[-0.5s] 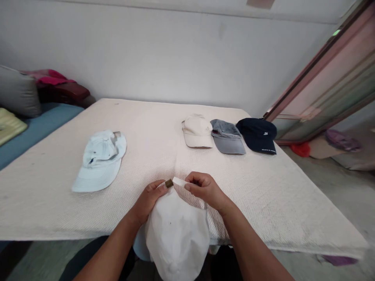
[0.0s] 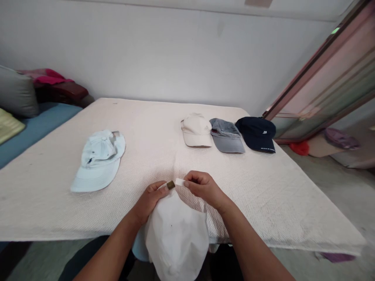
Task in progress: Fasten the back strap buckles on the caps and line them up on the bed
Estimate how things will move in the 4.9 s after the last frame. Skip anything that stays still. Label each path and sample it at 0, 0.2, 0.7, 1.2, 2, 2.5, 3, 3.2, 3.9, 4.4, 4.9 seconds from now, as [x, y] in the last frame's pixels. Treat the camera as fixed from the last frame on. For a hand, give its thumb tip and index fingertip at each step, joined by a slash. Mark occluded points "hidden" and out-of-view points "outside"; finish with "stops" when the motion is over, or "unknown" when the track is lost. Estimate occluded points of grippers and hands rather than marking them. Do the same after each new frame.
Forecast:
white CK logo cap: [176, 233] [177, 234] [177, 234] [177, 235] [176, 237] [176, 236] [177, 237] [176, 238] stops
left hand: [170, 187]/[174, 189] [171, 187]/[174, 189] [171, 188]/[174, 188] [171, 189]/[175, 192] [172, 189]/[174, 193] [171, 188]/[173, 192] [173, 190]/[175, 192] [173, 190]/[173, 192] [174, 192]/[174, 201] [174, 193]/[171, 201] [176, 193]/[172, 190]
right hand: [184, 182]/[186, 187] [183, 183]/[185, 188] [182, 183]/[185, 188] [182, 187]/[185, 192] [184, 188]/[183, 190] [184, 189]/[183, 191] [182, 190]/[183, 194] [181, 191]/[181, 195] [181, 198]/[180, 200] [179, 195]/[181, 197] [175, 186]/[171, 188]

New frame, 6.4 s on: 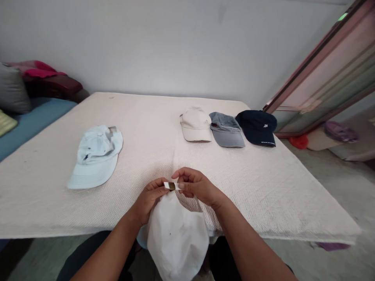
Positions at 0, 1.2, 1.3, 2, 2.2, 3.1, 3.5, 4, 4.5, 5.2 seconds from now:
white CK logo cap: [178, 234] [177, 237] [177, 238] [177, 238] [176, 237] [160, 214] [159, 185] [254, 157] [282, 173] [282, 173]
left hand: [172, 189]/[170, 188] [173, 192]/[170, 193] [174, 192]/[170, 193] [174, 194]/[174, 189] [172, 191]/[172, 189] [149, 169]/[152, 172] [133, 161]/[134, 151] [175, 171]/[181, 168] [171, 171]/[174, 168] [82, 194]/[76, 197]
right hand: [179, 186]/[174, 180] [180, 190]/[174, 182] [179, 190]/[173, 182] [176, 190]/[173, 185] [179, 187]/[176, 183] [184, 185]/[179, 186] [212, 207]/[199, 193] [308, 171]/[298, 161] [333, 193]/[328, 184] [175, 181]/[169, 183]

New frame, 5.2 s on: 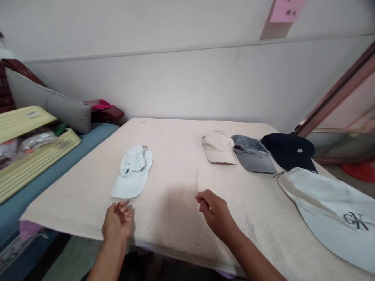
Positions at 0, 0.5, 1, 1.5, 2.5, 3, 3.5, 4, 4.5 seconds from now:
pale blue polo cap: [133, 170] [146, 169] [195, 207] [193, 230] [192, 230] [202, 240] [203, 249] [203, 254] [202, 256]
left hand: [123, 202]/[120, 204] [147, 191]/[140, 201] [166, 195]/[180, 199] [179, 212]/[187, 207] [178, 201]/[179, 189] [186, 196]/[190, 202] [193, 204]/[196, 200] [192, 199]/[199, 203] [190, 201]/[196, 208]
right hand: [204, 201]/[198, 203] [179, 194]/[178, 197] [207, 193]/[200, 189] [206, 241]/[201, 227] [229, 207]/[217, 201] [232, 191]/[217, 188] [237, 181]/[227, 185] [211, 200]/[212, 208] [210, 205]/[213, 212]

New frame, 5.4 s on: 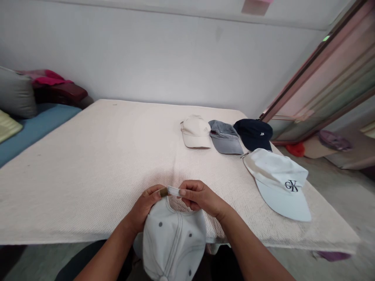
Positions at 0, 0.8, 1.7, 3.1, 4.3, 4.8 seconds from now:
left hand: [166, 191]/[167, 195] [168, 192]/[167, 193] [169, 193]/[169, 196] [168, 197]/[167, 200] stops
right hand: [180, 191]/[182, 197] [177, 194]/[183, 200] [175, 194]/[180, 198] [176, 193]/[179, 195] [175, 194]/[180, 196] [175, 196]/[180, 197]

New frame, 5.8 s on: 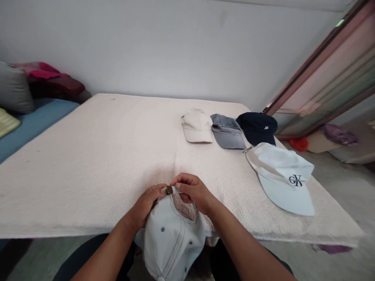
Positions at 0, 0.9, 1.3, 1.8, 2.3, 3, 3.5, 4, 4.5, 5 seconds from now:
pale blue polo cap: [174, 237] [173, 238] [173, 239] [172, 240] [169, 228] [220, 188] [226, 181] [229, 183] [231, 184] hidden
left hand: [168, 190]/[172, 194] [166, 194]/[168, 193] [172, 197]/[170, 195] [173, 199]/[171, 198] [157, 178]/[160, 181] [187, 170]/[194, 170] [199, 181]/[200, 178] [207, 195]/[207, 200] [206, 194]/[206, 197] unknown
right hand: [175, 184]/[175, 185] [176, 191]/[178, 196] [175, 191]/[176, 190] [170, 191]/[173, 191] [182, 180]/[179, 183] [236, 158]/[234, 155] [248, 158]/[246, 154] [257, 192]/[250, 188] [256, 197]/[251, 194] unknown

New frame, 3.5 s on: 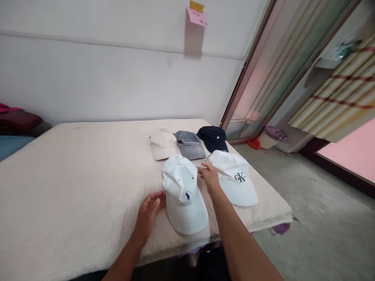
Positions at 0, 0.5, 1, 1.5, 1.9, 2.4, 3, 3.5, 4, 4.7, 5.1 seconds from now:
pale blue polo cap: [183, 192] [186, 194] [186, 194] hidden hidden hidden [179, 203] [139, 267] hidden hidden hidden
left hand: [159, 199]/[162, 195] [169, 210]/[169, 215] [167, 209]/[167, 212] unknown
right hand: [201, 168]/[201, 164] [208, 196]/[205, 194] [208, 201]/[206, 199] [115, 197]/[152, 133] [90, 226]/[140, 137] [137, 228]/[147, 182] [200, 222]/[200, 224] [182, 276]/[184, 272] outside unknown

